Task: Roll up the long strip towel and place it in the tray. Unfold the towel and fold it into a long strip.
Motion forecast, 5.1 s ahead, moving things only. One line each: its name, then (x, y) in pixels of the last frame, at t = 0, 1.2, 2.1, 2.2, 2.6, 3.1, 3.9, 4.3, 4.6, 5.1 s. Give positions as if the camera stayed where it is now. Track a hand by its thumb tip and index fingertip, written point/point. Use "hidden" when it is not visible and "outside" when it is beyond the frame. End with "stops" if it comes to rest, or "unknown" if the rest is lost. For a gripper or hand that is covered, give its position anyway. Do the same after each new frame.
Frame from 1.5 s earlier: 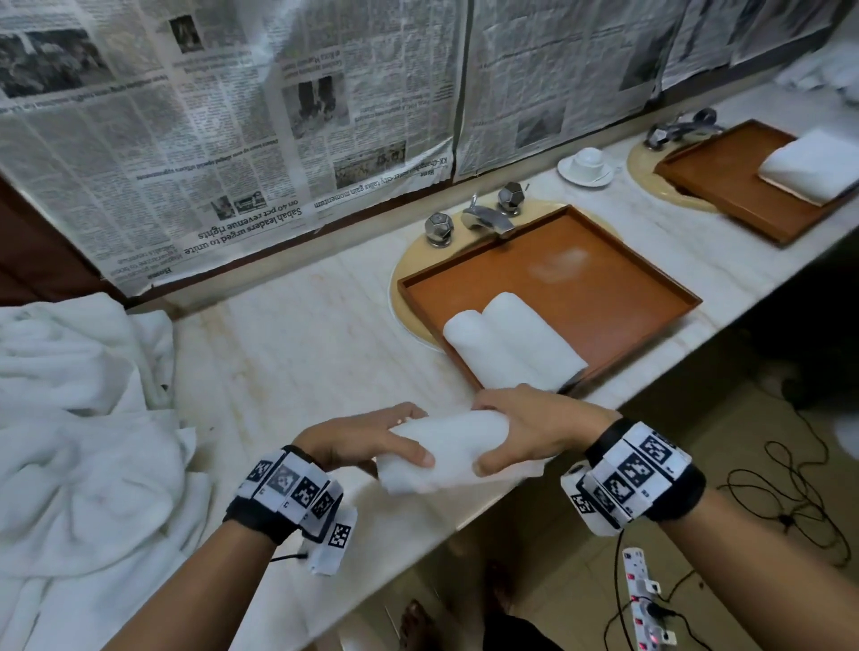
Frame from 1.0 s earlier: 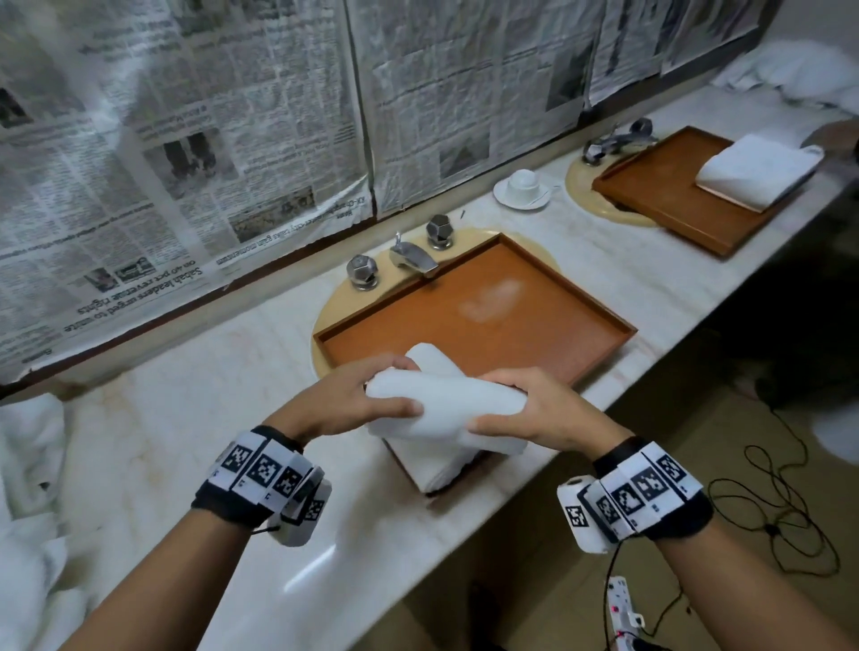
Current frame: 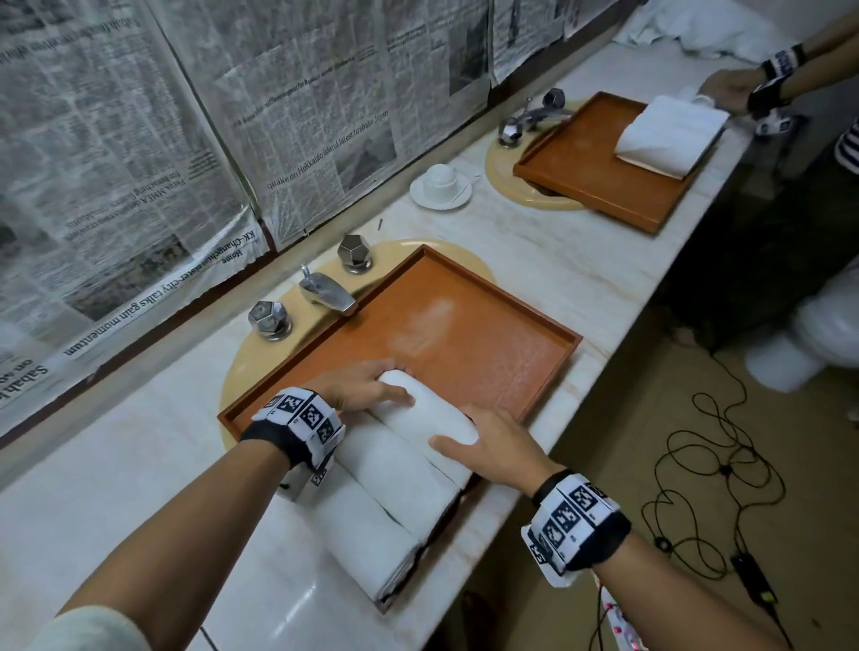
left hand: (414, 398)/(415, 382) (402, 392)/(381, 395) outside/(72, 644) outside outside outside outside outside outside outside
right hand: (436, 440)/(454, 430) (446, 422)/(464, 438) (195, 628)/(214, 527) outside/(151, 582) outside outside outside outside outside outside

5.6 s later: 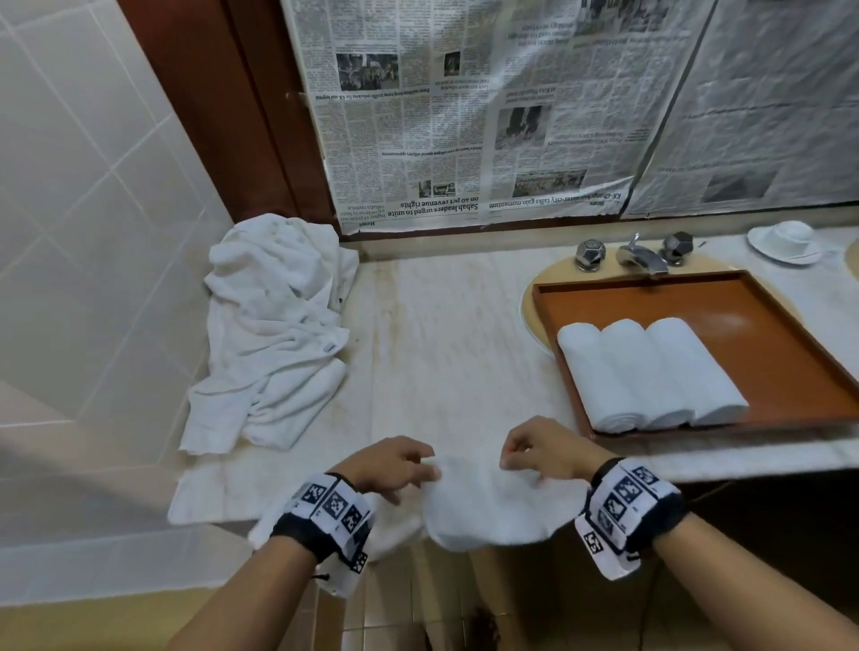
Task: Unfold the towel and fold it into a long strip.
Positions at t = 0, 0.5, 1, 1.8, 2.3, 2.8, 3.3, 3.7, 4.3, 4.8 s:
white hand towel: (470, 507) (436, 533) (444, 492) (444, 425) (437, 396) (444, 376) (445, 355) (444, 361) stops
left hand: (440, 474)/(435, 482) (381, 475)/(381, 487) (342, 422)/(341, 437) (317, 292)/(319, 308) (318, 266)/(314, 286) (348, 250)/(348, 264) (371, 255)/(370, 267) (373, 269)/(367, 278) (432, 303)/(431, 292) (393, 306)/(383, 297)
right hand: (502, 463)/(506, 465) (490, 474)/(493, 474) (554, 434)/(559, 438) (569, 291)/(568, 290) (549, 258)/(551, 255) (522, 246)/(525, 247) (503, 252)/(503, 253) (500, 261)/(499, 264) (438, 298)/(439, 286) (473, 299)/(483, 286)

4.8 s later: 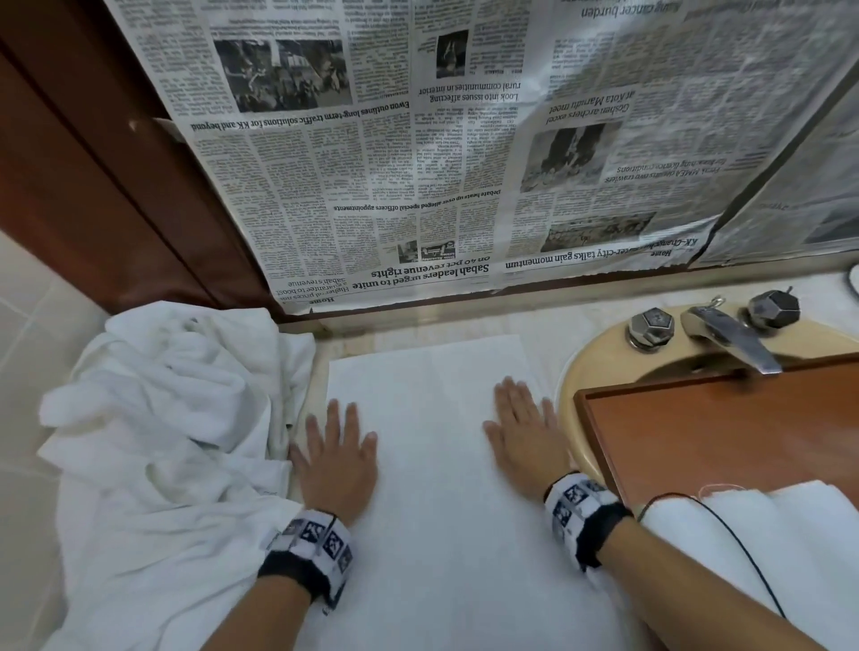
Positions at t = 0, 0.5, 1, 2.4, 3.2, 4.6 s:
white hand towel: (446, 517) (449, 543) (451, 567) (467, 509) (489, 513) (401, 533)
left hand: (369, 433)/(353, 406) (379, 499)/(363, 457) (388, 534)/(367, 489) (519, 380)/(529, 382) (547, 369)/(549, 370) (369, 433)/(366, 406)
right hand: (490, 420)/(500, 385) (506, 473)/(514, 429) (514, 517)/(517, 466) (558, 500)/(562, 492) (579, 462)/(581, 468) (407, 450)/(410, 430)

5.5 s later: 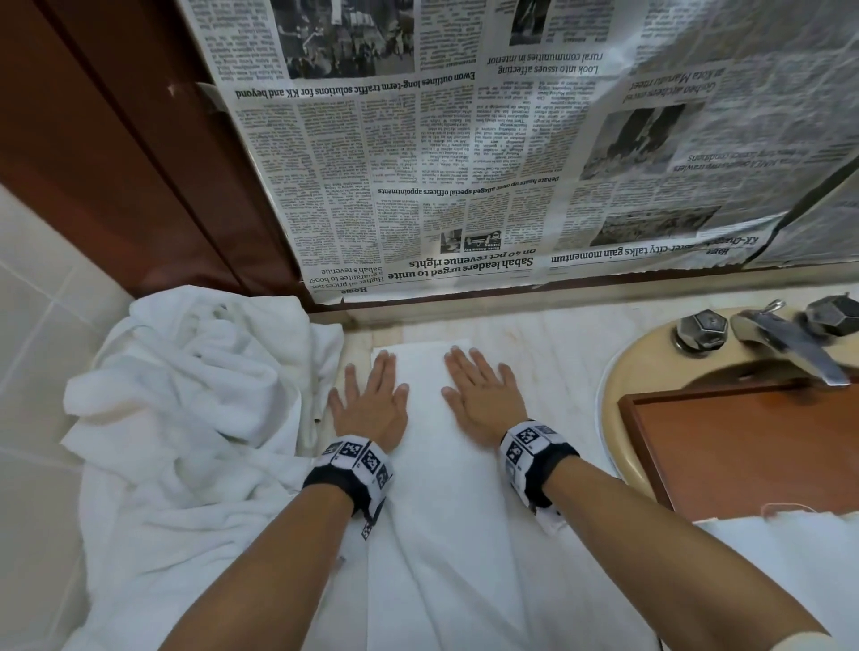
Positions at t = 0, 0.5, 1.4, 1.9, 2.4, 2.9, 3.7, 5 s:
white hand towel: (440, 517) (440, 530) (482, 523) (490, 525) (495, 551) (476, 534) (467, 526) (469, 516)
left hand: (400, 385)/(390, 356) (395, 438)/(379, 405) (447, 432)/(430, 395) (450, 437)/(444, 415) (446, 482)/(453, 480) (407, 494)/(420, 489) (396, 483)/(396, 459) (436, 409)/(427, 376)
right hand: (449, 388)/(451, 354) (452, 452)/(450, 414) (518, 455)/(513, 406) (517, 458)/(519, 429) (527, 542)/(532, 544) (434, 602)/(440, 585) (440, 589)/(440, 594) (471, 413)/(473, 377)

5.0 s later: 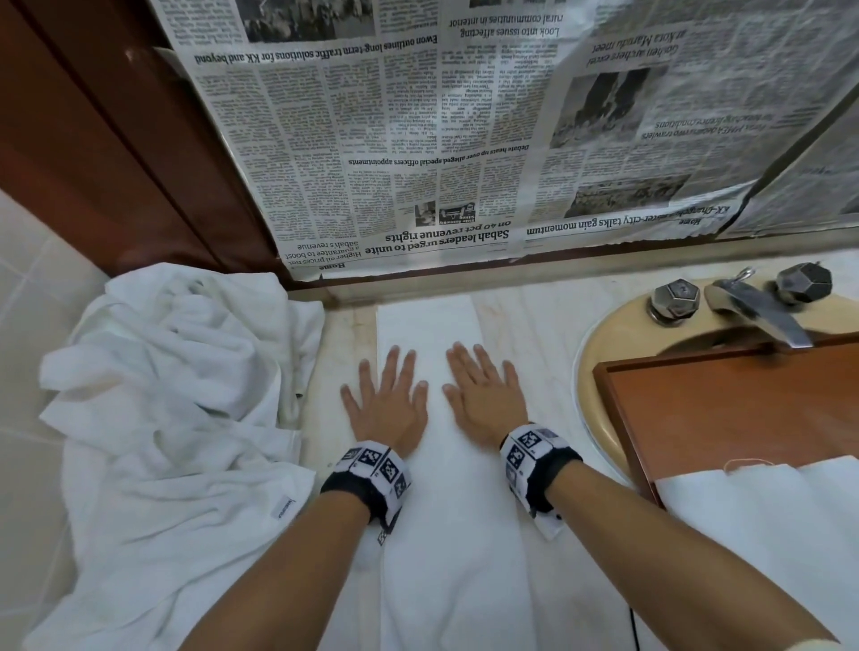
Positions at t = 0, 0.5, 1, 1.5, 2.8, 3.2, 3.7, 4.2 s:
white hand towel: (450, 483) (446, 475) (448, 496) (461, 483) (466, 550) (465, 552) (464, 549) (461, 534)
left hand: (417, 382)/(407, 351) (398, 367)/(389, 338) (413, 463)/(402, 423) (424, 381)/(410, 349) (392, 500)/(401, 491) (388, 507)/(396, 498) (430, 493)/(425, 452) (430, 463)/(423, 423)
right hand: (451, 385)/(453, 351) (465, 364)/(467, 333) (472, 473)/(477, 437) (477, 383)/(479, 349) outside outside (450, 500)/(450, 458) (459, 472)/(461, 425)

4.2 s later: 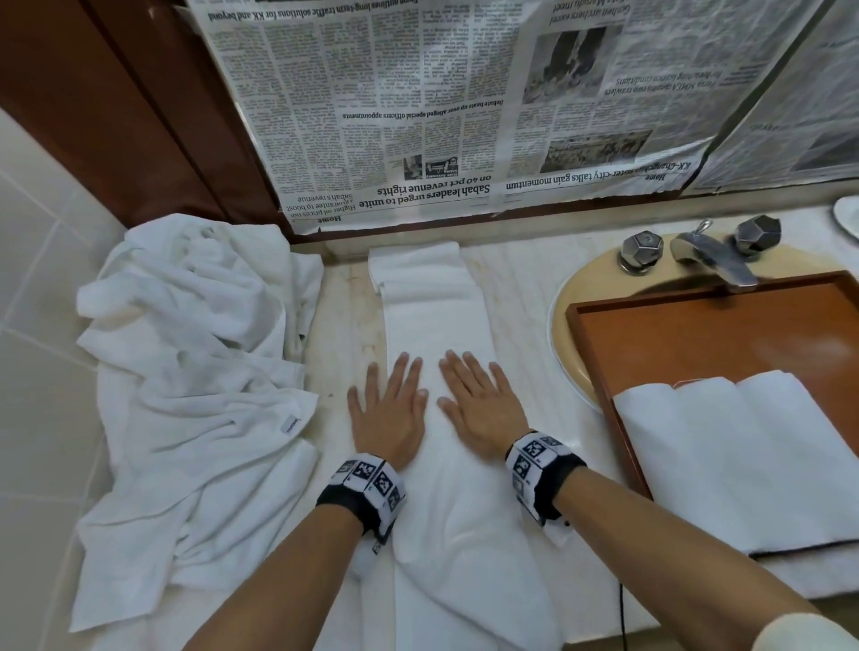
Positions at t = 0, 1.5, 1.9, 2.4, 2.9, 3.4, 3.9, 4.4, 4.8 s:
white hand towel: (447, 450) (465, 441) (464, 442) (462, 463) (462, 488) (462, 489) (466, 479) (468, 477) (458, 416)
left hand: (419, 390)/(413, 358) (448, 419)/(439, 384) (424, 441)/(416, 404) (447, 521)/(445, 504) (420, 580)/(433, 570) (437, 603)/(430, 552) (451, 606)/(439, 544) (453, 592)/(440, 526) (442, 490)/(429, 446)
right hand: (444, 395)/(447, 359) (481, 414)/(467, 380) (515, 423)/(512, 391) (523, 517)/(530, 519) outside (495, 614)/(487, 579) (527, 576)/(521, 507) (538, 567)/(524, 502) (499, 469)/(500, 425)

